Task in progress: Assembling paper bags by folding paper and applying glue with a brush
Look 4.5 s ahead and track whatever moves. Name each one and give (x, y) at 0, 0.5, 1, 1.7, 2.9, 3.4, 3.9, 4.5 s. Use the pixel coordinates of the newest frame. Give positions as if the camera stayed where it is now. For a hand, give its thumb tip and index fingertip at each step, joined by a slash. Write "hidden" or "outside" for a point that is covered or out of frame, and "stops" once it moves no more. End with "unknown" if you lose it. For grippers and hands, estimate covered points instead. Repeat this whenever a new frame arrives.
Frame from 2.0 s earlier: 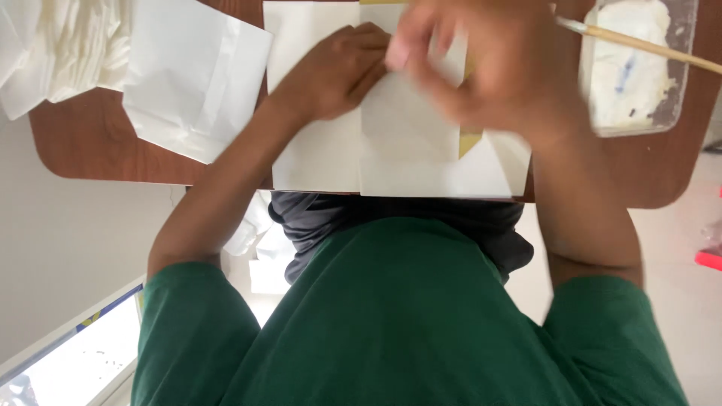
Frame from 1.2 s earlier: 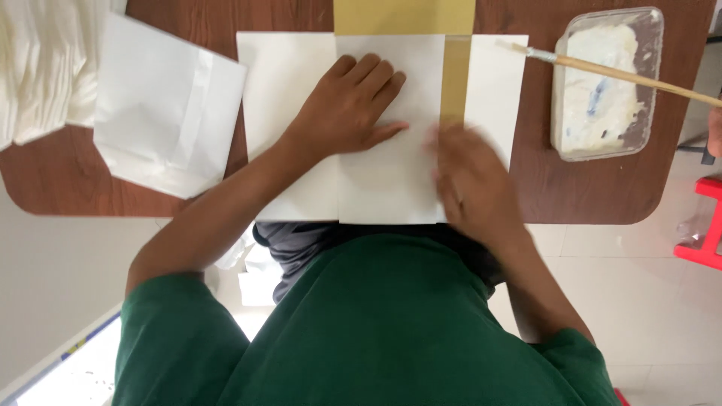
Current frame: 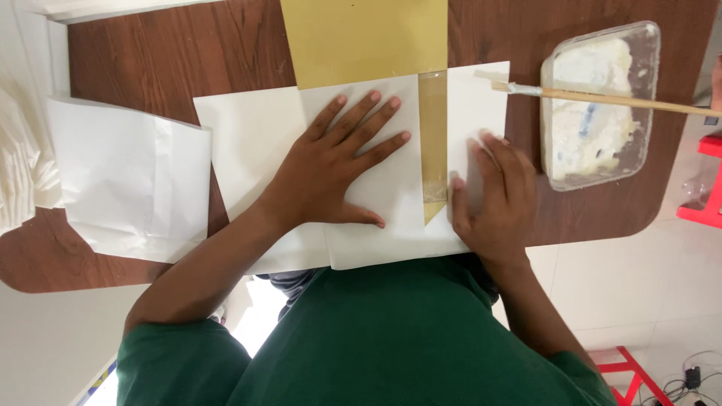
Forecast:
white paper sheet folded around a template: (395, 169) (394, 177) (394, 183) (390, 185) (379, 182) (378, 181) (373, 180) (382, 178)
left hand: (393, 230)/(410, 133) (391, 230)/(409, 137) (389, 235)/(409, 141) (387, 235)/(408, 142) (387, 233)/(406, 139) (388, 234)/(406, 134) (386, 236)/(408, 141) (403, 207)/(407, 138)
right hand: (459, 178)/(474, 149) (455, 202)/(475, 162) (459, 215)/(484, 168) (444, 219)/(464, 188) (422, 185)/(417, 170) (417, 182)/(419, 195) (424, 197)/(425, 196) (436, 249)/(427, 257)

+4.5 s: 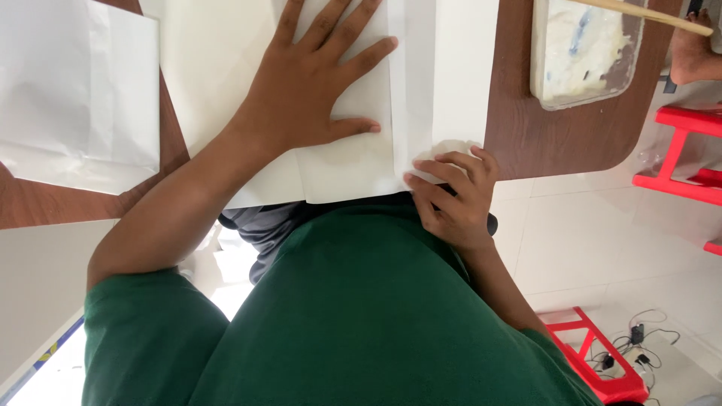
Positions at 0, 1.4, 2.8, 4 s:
white paper sheet folded around a template: (361, 90) (354, 88) (364, 90) (345, 85)
left hand: (384, 125)/(390, 39) (389, 148)/(393, 19) outside outside
right hand: (418, 174)/(410, 181) (390, 128)/(415, 42) (403, 136)/(422, 47) (420, 140)/(403, 109)

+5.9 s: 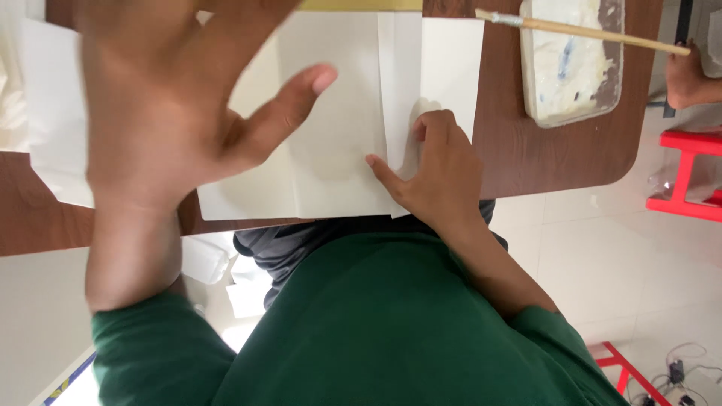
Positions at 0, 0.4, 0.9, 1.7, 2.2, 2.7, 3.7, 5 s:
right hand: (372, 156)/(419, 136) (419, 127)/(430, 154) (388, 128)/(403, 148) (403, 129)/(388, 124) (390, 148)/(421, 92) (364, 197)/(395, 106) (369, 201)/(389, 116) (416, 171)/(397, 126)

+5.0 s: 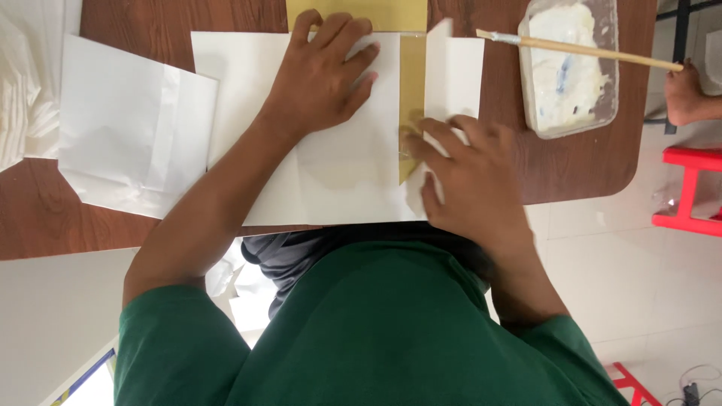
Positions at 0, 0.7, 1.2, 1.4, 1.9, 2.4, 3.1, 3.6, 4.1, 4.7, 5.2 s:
long wooden glue brush: (581, 50) (568, 53) (585, 76) (693, 65) (699, 126) (659, 188) (590, 212) (598, 214) (606, 210) (605, 216) (672, 162)
clear plastic tub of white glue: (569, 65) (569, 65) (569, 65) (569, 65) (569, 65) (577, 98) (563, 101) (557, 106) (558, 105) (559, 100) (561, 73)
left hand: (372, 71)/(368, 52) (378, 94)/(378, 50) (382, 108)/(393, 62) (421, 73)/(426, 36) (546, 71)/outside (554, 144)/(612, 30) (555, 144)/(583, 76) (552, 145)/(570, 87) (552, 146)/(569, 79) (556, 144)/(580, 64) (555, 124)/(586, 13)
right hand: (423, 178)/(405, 135) (582, 51)/(580, 42) (593, 64)/(591, 59) (714, 48)/(716, 49) outside/(717, 114) (692, 165)/(649, 155) (608, 174)/(584, 161) (615, 169)/(589, 160) (622, 165)/(588, 155) (615, 166)/(583, 164) (705, 144)/(650, 145)

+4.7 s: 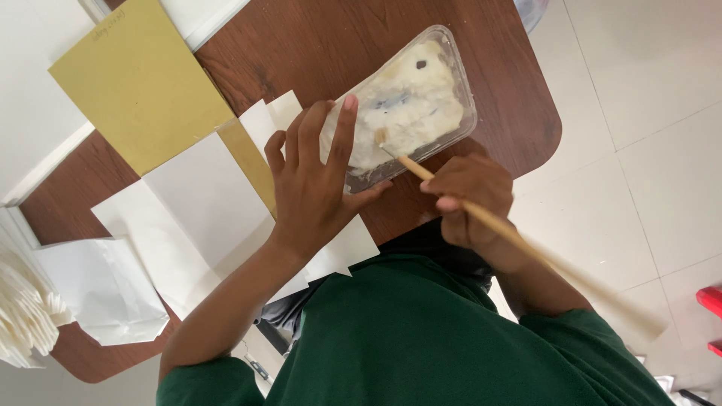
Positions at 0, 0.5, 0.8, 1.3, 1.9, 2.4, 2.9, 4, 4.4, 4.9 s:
long wooden glue brush: (496, 226) (563, 132) (539, 147) (243, 122) (295, 145) (277, 194) (237, 117) (235, 119) (270, 176) (268, 200)
clear plastic tub of white glue: (400, 111) (394, 75) (382, 45) (378, 37) stops
left hand: (400, 174)/(352, 103) (401, 144)/(323, 52) (384, 120)/(303, 37) (240, 213)/(200, 163) (253, 226)/(193, 154) stops
right hand: (447, 194)/(430, 189) (554, 121)/(506, 132) (540, 136)/(509, 140) (244, 114)/(258, 107) (261, 160)/(266, 141) (228, 199)/(239, 192) (209, 151)/(231, 148) (210, 146)/(232, 144) (221, 169)/(235, 151) (218, 190)/(233, 182)

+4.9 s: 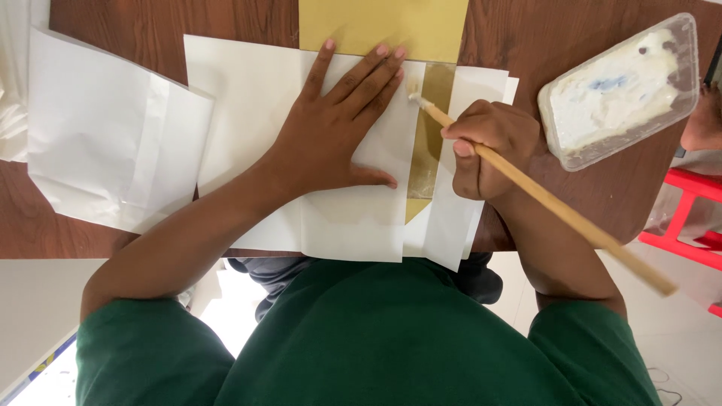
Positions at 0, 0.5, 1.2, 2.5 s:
long wooden glue brush: (519, 178) (570, 64) (498, 206) (546, 188)
right hand: (462, 137)/(450, 131) (515, 75)/(489, 88) (447, 157)/(443, 144) (458, 162)/(449, 158)

